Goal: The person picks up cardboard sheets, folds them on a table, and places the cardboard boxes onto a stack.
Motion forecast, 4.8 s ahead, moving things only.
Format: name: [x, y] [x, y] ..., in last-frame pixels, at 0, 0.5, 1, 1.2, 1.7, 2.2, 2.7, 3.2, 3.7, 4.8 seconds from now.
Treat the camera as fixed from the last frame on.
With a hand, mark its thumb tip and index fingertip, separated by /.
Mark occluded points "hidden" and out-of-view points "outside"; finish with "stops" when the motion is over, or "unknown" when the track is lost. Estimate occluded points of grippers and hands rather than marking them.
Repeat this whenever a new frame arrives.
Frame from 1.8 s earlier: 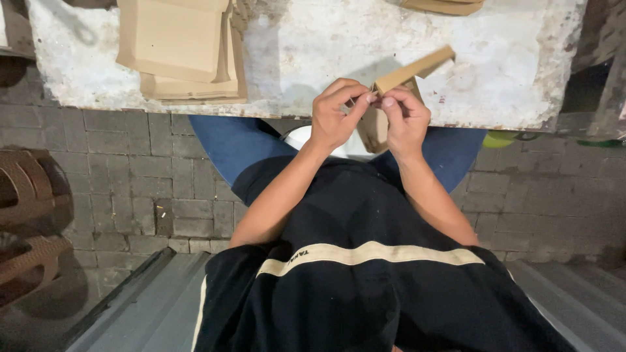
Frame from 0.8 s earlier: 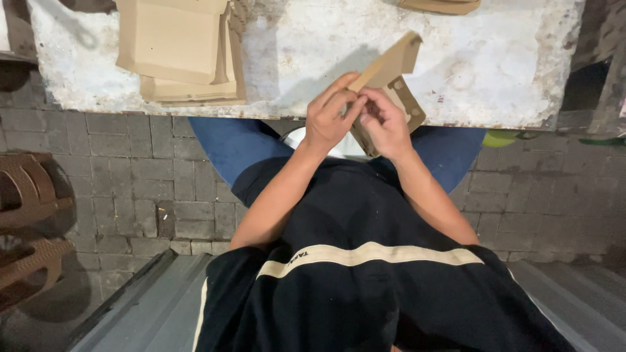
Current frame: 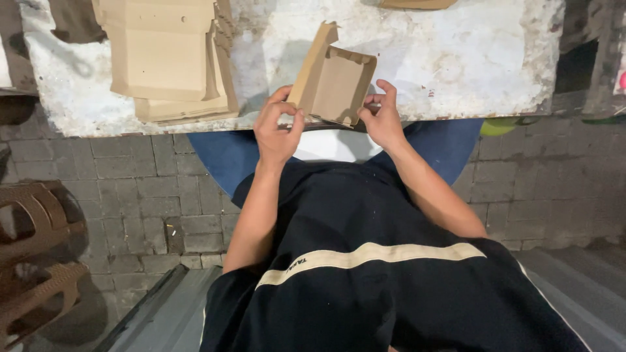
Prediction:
brown cardboard box: [331, 80] [332, 73] [330, 77] [331, 75] [325, 79] [330, 81] [323, 101] [319, 139] [314, 143] [446, 8]
left hand: [299, 108]/[294, 114] [327, 111]/[326, 115] [309, 116]/[311, 121] [313, 116]/[310, 121] [324, 122]/[316, 85] [322, 130]/[328, 100] [323, 89]/[317, 60] [317, 128]/[330, 110] [315, 121]/[328, 108] [431, 223]/[439, 200]
right hand: [362, 110]/[380, 83] [348, 99]/[375, 69] [331, 120]/[337, 91] [331, 110]/[330, 100] [342, 106]/[356, 84] [338, 62]/[339, 50] [349, 71]/[336, 65] [335, 100]/[325, 100] [330, 114]/[327, 116] [498, 20]/[516, 1]

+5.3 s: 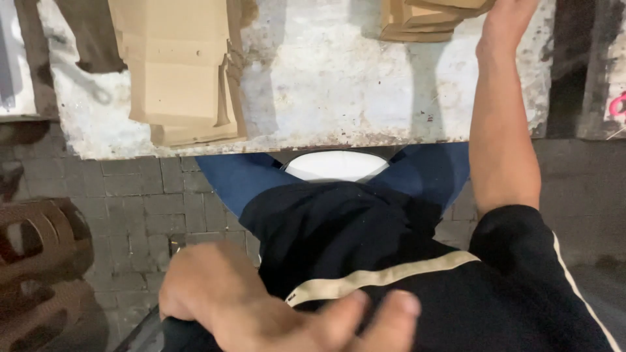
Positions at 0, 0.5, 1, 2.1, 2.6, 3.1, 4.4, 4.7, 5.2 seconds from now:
brown cardboard box: [458, 4] outside outside hidden hidden hidden hidden hidden hidden
brown cardboard box blank with a hole: [174, 57] [180, 46] [171, 12] [336, 58] [324, 63] [313, 71] [323, 73] [322, 71] [329, 56]
left hand: [395, 296]/[378, 287] [237, 79]/[218, 72] [189, 38]/[195, 46] [363, 141]/[364, 128] [342, 115]/[342, 113] [346, 115]/[346, 108] [302, 118]/[291, 123] [314, 128]/[316, 134] [333, 124]/[327, 115]
right hand: outside [501, 45]/[506, 39] [441, 102]/[445, 100] [370, 110]/[375, 114] [362, 111]/[368, 113] [356, 110]/[359, 112] [391, 88]/[396, 85] [337, 145]/[338, 140] [343, 124]/[346, 122]

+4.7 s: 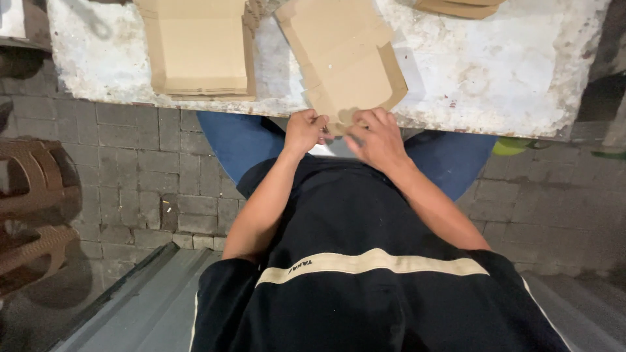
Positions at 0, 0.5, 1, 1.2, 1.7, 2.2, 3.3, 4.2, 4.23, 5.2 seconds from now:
brown cardboard box blank with a hole: [342, 59] [353, 43] [352, 44] [349, 45] [347, 52] [334, 77] [332, 81] [333, 79] [333, 81] [375, 53]
left hand: [325, 117]/[326, 124] [345, 115]/[340, 105] [345, 116]/[341, 106] [343, 114]/[339, 105] [357, 121]/[353, 118] [300, 127]/[298, 129] [362, 98]/[362, 95] [361, 103]/[360, 98] [361, 104]/[360, 98] [347, 96]/[315, 66]
right hand: [347, 137]/[349, 133] [356, 116]/[359, 114] [355, 117]/[358, 105] [355, 117]/[354, 108] [353, 124]/[347, 108] [395, 95]/[404, 90] [377, 101]/[375, 101] [367, 102]/[371, 97] [367, 101]/[371, 95] [411, 82]/[426, 77]

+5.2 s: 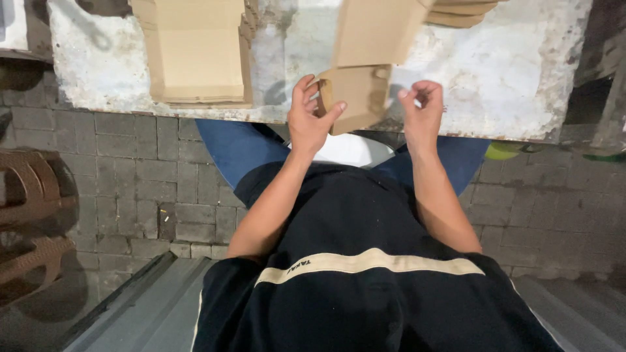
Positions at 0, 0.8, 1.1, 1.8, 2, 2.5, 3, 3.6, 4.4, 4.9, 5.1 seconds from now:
brown cardboard box blank with a hole: [367, 64] [389, 108] [390, 115] [389, 128] [389, 128] [386, 129] [331, 95] [350, 103] [333, 81] [324, 82] [319, 86]
left hand: [340, 105]/[309, 76] [360, 115]/[355, 111] [362, 110]/[358, 109] [361, 117]/[361, 112] [359, 115]/[363, 115] [361, 127]/[365, 106] [293, 109]/[299, 95] [321, 97]/[323, 94] [345, 101]/[348, 100] [351, 107]/[351, 105] [353, 109]/[352, 108]
right hand: [402, 91]/[416, 86] [369, 106]/[366, 107] [375, 108]/[369, 110] [385, 114]/[376, 114] [402, 126]/[396, 126] [383, 111]/[380, 110] [402, 98]/[407, 85] [384, 97]/[378, 100] [369, 107]/[370, 102] [361, 109]/[363, 107] [359, 110]/[362, 107]

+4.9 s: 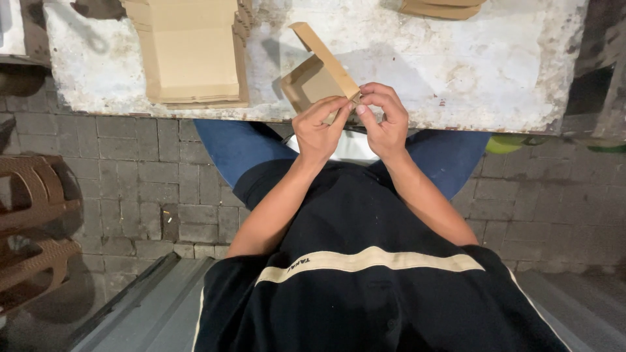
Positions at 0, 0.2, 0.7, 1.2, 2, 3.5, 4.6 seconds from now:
brown cardboard box blank with a hole: [321, 76] [316, 81] [316, 90] [359, 84] [371, 90] [329, 86] [337, 81]
left hand: [349, 101]/[349, 99] [351, 104]/[350, 102] [354, 109]/[361, 102] [311, 84]/[311, 74] [354, 108]/[351, 106] [288, 101]/[277, 83] [329, 121]/[323, 93]
right hand: [359, 103]/[362, 101] [358, 105]/[360, 101] [358, 104]/[364, 102] [408, 73]/[418, 57] [370, 103]/[367, 105] [363, 118]/[381, 104] [344, 119]/[342, 102]

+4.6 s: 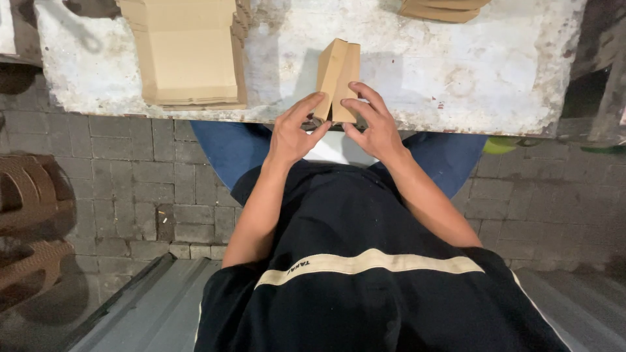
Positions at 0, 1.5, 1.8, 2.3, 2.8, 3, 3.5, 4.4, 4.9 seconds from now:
brown cardboard box blank with a hole: [338, 80] hidden outside outside hidden hidden hidden hidden hidden
flat brown cardboard sheet: [186, 47] [186, 47] [186, 47] [188, 19] outside [351, 85] [361, 64] [339, 38] [328, 52]
left hand: [329, 121]/[323, 93] [317, 122]/[317, 121] [263, 101]/[258, 94] [236, 69]/[228, 67] [189, 61]/[195, 53] [254, 91]/[263, 85] [315, 59]/[323, 36] [357, 111]/[358, 111] [360, 113]/[358, 105]

